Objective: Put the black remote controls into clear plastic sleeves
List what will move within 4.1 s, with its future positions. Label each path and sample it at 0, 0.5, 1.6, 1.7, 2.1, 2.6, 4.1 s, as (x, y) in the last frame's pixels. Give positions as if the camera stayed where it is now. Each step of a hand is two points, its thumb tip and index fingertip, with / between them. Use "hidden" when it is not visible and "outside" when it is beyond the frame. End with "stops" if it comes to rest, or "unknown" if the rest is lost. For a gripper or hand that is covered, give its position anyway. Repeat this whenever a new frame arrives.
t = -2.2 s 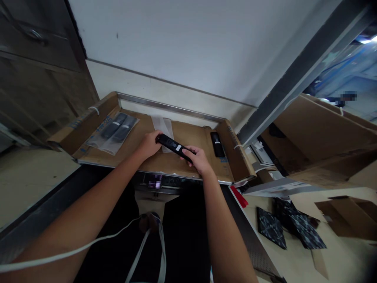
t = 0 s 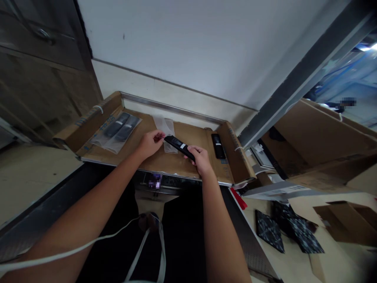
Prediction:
clear plastic sleeve: (160, 127) (159, 127) (139, 127) (151, 124) (159, 127) (175, 131) (183, 137)
left hand: (163, 140)/(165, 137) (164, 141)/(167, 136) (164, 140)/(165, 142) (167, 140)/(169, 142) (166, 144)/(167, 141) (173, 142)/(174, 141) (183, 152)/(185, 151)
right hand: (188, 147)/(185, 148) (185, 146)/(182, 147) (177, 153)/(176, 148) (177, 153)/(176, 147) (183, 150)/(180, 146) (184, 152)/(182, 147) (192, 149)/(195, 151)

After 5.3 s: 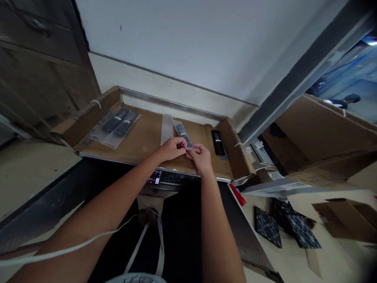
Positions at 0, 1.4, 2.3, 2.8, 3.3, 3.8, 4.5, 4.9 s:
black remote control: (183, 136) (185, 147) (193, 152) (181, 175) (184, 184) (183, 185) (173, 184) (175, 180)
clear plastic sleeve: (182, 134) (187, 152) (193, 162) (181, 184) (186, 195) (185, 195) (176, 197) (179, 194)
right hand: (187, 149)/(192, 146) (202, 173)/(199, 171) (184, 161)/(186, 160) (182, 183)/(174, 183) (179, 198)/(179, 194) (180, 199)/(178, 193) (186, 192)/(182, 206) (188, 190)/(187, 200)

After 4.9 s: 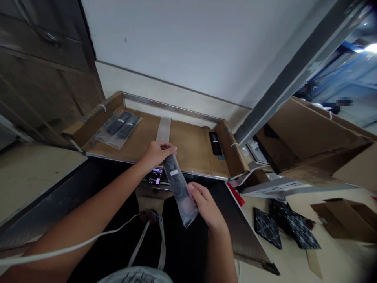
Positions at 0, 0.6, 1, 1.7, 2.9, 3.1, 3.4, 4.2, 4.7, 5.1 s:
black remote control: (175, 175) (174, 162) (175, 164) (114, 122) stops
clear plastic sleeve: (179, 187) (175, 168) (176, 171) (109, 127) (112, 124) stops
black remote control: (215, 143) (215, 143) (215, 143) (215, 143) (203, 138) (204, 137) (202, 139) (191, 145) stops
left hand: (177, 148)/(175, 149) (178, 147)/(175, 151) (172, 149)/(174, 155) (145, 126)/(136, 122) (158, 146)/(163, 141) (158, 147)/(163, 141) (162, 145)/(162, 144) (171, 138)/(173, 139) (175, 138)/(176, 135) (176, 138)/(178, 137)
right hand: (187, 185)/(187, 195) (172, 190)/(173, 195) (176, 192)/(171, 194) (190, 181)/(186, 179) (203, 143)/(207, 144) (205, 142)/(208, 144) (205, 142)/(207, 145) (200, 146)/(200, 148) (202, 145)/(201, 145) (201, 145)/(199, 145)

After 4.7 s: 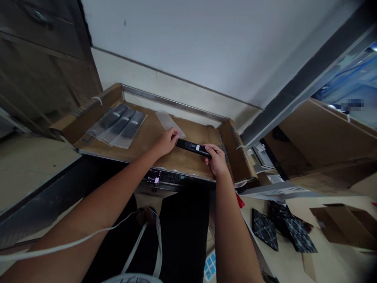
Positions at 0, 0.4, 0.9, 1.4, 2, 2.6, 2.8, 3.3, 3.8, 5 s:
black remote control: (194, 148) (193, 147) (193, 146) (191, 145) (189, 144) (186, 143) (186, 143) (183, 141) (183, 142) (182, 138)
clear plastic sleeve: (170, 125) (168, 125) (165, 117) (163, 121) (163, 122) (161, 122) (161, 122) (161, 122) (164, 123) (183, 131)
left hand: (176, 137)/(178, 134) (178, 137)/(180, 136) (176, 136)/(179, 134) (173, 138)/(176, 136) (173, 138)/(174, 139) (170, 136)/(172, 136) (171, 137)/(172, 137) (170, 139)/(168, 133) (172, 138)/(173, 138) (175, 142)/(176, 142)
right hand: (206, 147)/(204, 146) (205, 146)/(203, 146) (200, 146)/(197, 144) (199, 146)/(196, 144) (198, 145)/(195, 144) (193, 146)/(192, 144) (193, 145)/(190, 144) (192, 144)/(190, 143) (188, 145)/(187, 142) (181, 146)/(188, 145)

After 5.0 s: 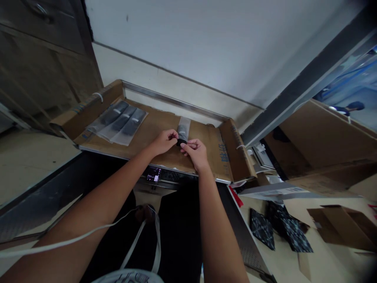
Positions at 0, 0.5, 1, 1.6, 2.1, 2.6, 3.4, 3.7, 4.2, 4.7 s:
black remote control: (183, 137) (184, 133) (183, 132) (181, 130) (180, 131) (181, 132) (180, 133) (180, 133) (175, 131) (170, 129)
clear plastic sleeve: (184, 130) (184, 132) (183, 132) (181, 132) (181, 135) (181, 136) (180, 137) (180, 137) (174, 134) (168, 134)
left hand: (176, 140)/(177, 140) (180, 146)/(181, 146) (178, 146)/(180, 146) (179, 146)/(180, 146) (177, 139)/(178, 139) (183, 148)/(176, 154) (183, 141)/(179, 153) (172, 132)/(173, 140) (167, 129)/(167, 127) (173, 131)/(173, 127)
right hand: (182, 144)/(189, 144) (183, 143)/(186, 145) (184, 144)/(185, 144) (185, 145)/(184, 147) (193, 152)/(193, 152) (187, 141)/(186, 141) unknown

